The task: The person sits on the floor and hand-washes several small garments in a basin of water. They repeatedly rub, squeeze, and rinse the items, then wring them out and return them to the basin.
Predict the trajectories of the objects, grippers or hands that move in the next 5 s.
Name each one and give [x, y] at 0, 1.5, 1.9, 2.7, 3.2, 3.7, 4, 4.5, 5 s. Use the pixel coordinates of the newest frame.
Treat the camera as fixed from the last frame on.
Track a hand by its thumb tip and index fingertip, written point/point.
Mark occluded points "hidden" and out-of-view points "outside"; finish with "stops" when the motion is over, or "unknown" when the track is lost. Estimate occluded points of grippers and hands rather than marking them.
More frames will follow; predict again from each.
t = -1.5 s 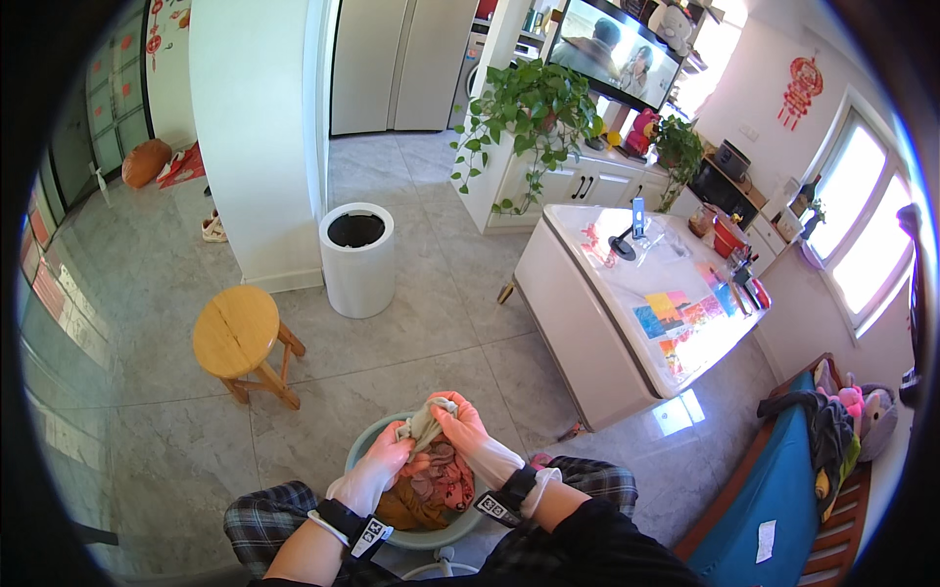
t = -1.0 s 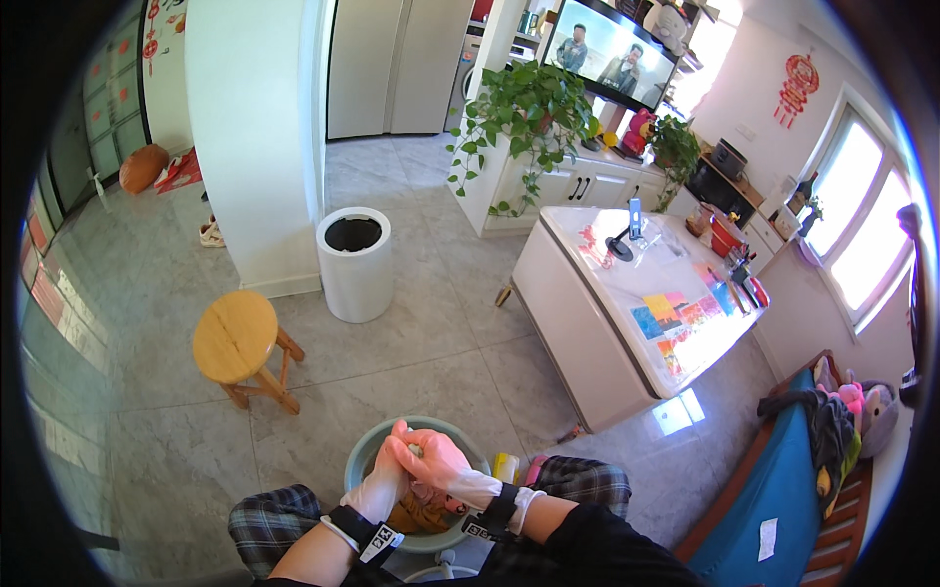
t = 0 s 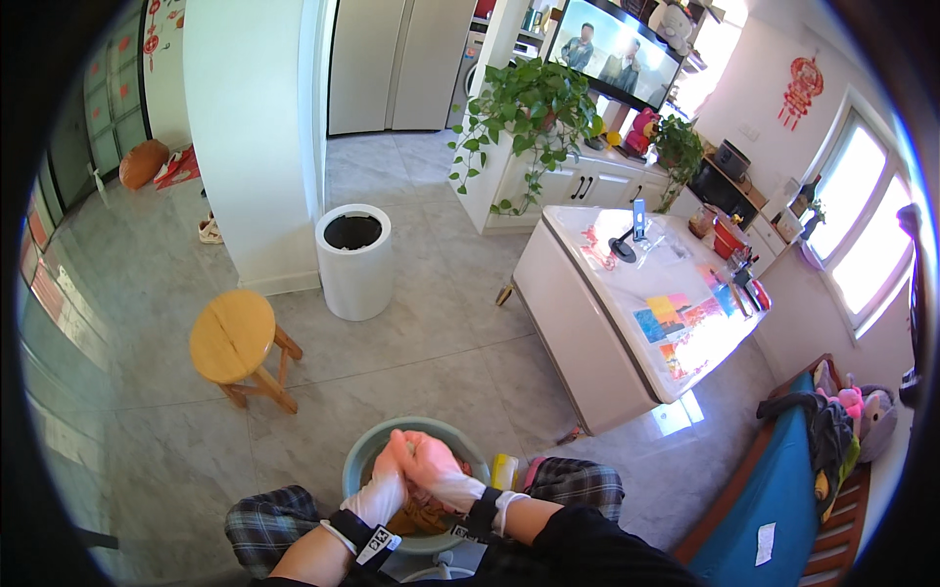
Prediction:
pale green sock: hidden [417, 448] [418, 451] [411, 445] [419, 438] [427, 431] [420, 441] stops
right hand: [397, 434]/[400, 438] [405, 445]/[411, 446] [401, 443]/[408, 441] [396, 443]/[401, 437] [404, 433]/[410, 433] [408, 426]/[416, 422] [405, 433]/[410, 430] [407, 437]/[414, 438] [410, 438]/[416, 437]

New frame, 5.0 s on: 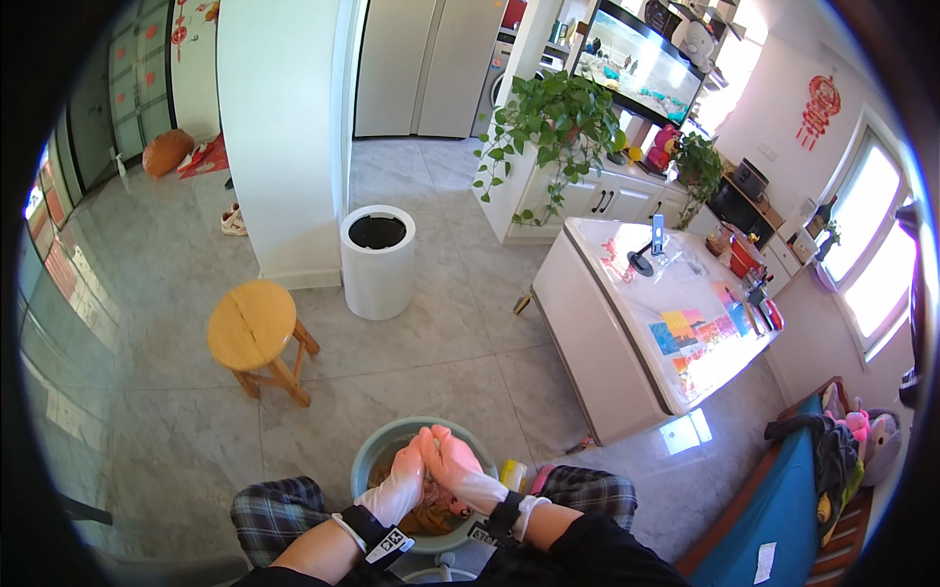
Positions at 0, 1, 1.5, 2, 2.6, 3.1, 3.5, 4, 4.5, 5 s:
pale green sock: [432, 437] [428, 432] [448, 422] [452, 435] [429, 485] [429, 510] [424, 501] [424, 461] hidden hidden
left hand: [417, 434]/[435, 442] [399, 405]/[407, 424] [395, 398]/[406, 407] [407, 406]/[414, 418] [417, 476]/[405, 474] [419, 510]/[400, 506] [413, 508]/[402, 506] [404, 446]/[420, 454] [416, 437]/[435, 445] [421, 445]/[439, 452]
right hand: [424, 435]/[429, 435] [456, 439]/[451, 442] [495, 423]/[471, 421] [492, 427]/[476, 428] [435, 479]/[437, 480] [435, 504]/[448, 505] [431, 493]/[433, 497] [437, 463]/[428, 459] [431, 437]/[431, 446] [428, 440]/[424, 450]

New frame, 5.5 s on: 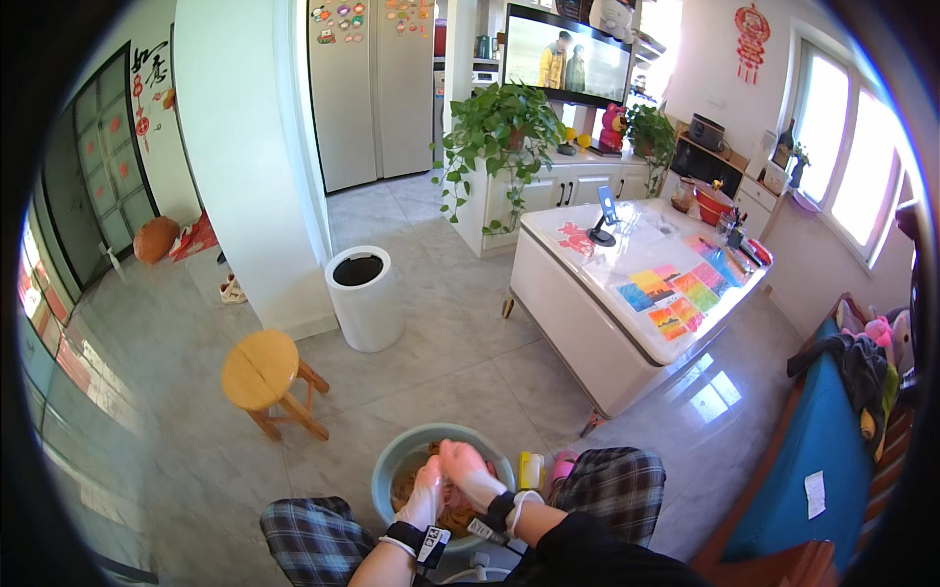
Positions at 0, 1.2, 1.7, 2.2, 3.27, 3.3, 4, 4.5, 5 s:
left hand: [437, 455]/[455, 459] [422, 452]/[439, 460] [422, 454]/[438, 461] [424, 455]/[437, 466] [410, 432]/[423, 444] [407, 432]/[421, 443] [398, 436]/[414, 441] [399, 437]/[420, 434] [407, 437]/[416, 438]
right hand: [432, 445]/[433, 458] [428, 451]/[428, 465] [422, 455]/[426, 467] [427, 453]/[427, 468] [442, 448]/[436, 462] [443, 448]/[437, 465] [463, 434]/[455, 440] [469, 426]/[450, 436] [452, 443]/[443, 442]

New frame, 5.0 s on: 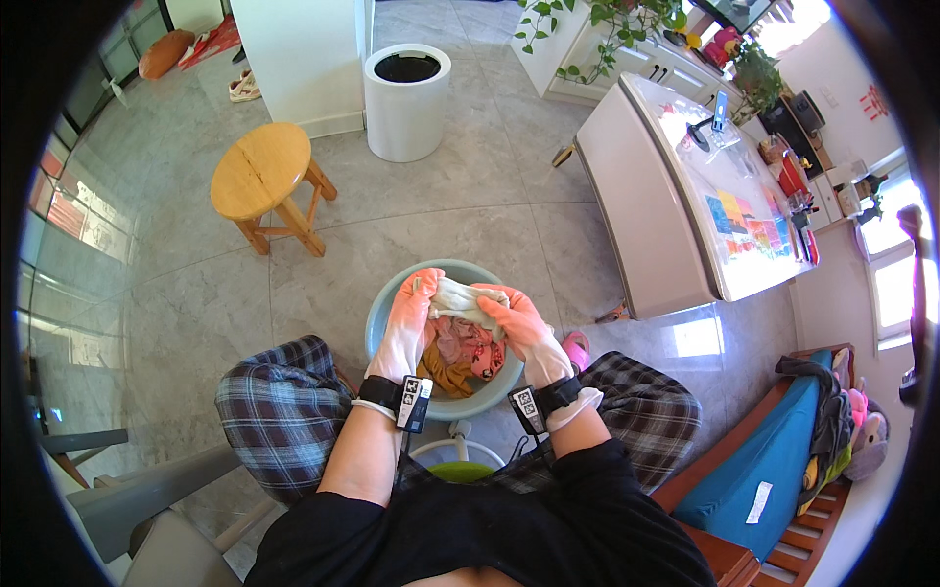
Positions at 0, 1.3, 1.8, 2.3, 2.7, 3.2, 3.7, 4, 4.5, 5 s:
pale green sock: [463, 301] hidden [467, 332] [462, 334] [458, 335] [454, 336] [442, 365] [443, 368] [446, 336] [457, 327]
left hand: [429, 274]/[438, 276] [449, 289]/[465, 296] [460, 303]/[475, 307] [453, 308]/[467, 315] [455, 316]/[469, 323] [436, 320]/[444, 324] [424, 363]/[429, 356] [436, 375]/[435, 369] [424, 338]/[423, 308] [438, 297]/[464, 306]
right hand: [482, 295]/[469, 289] [463, 297]/[461, 299] [467, 294]/[468, 308] [451, 318]/[458, 334] [457, 325]/[461, 337] [471, 327]/[468, 327] [452, 364]/[449, 355] [448, 371]/[445, 363] [461, 334]/[454, 329] [458, 295]/[455, 298]

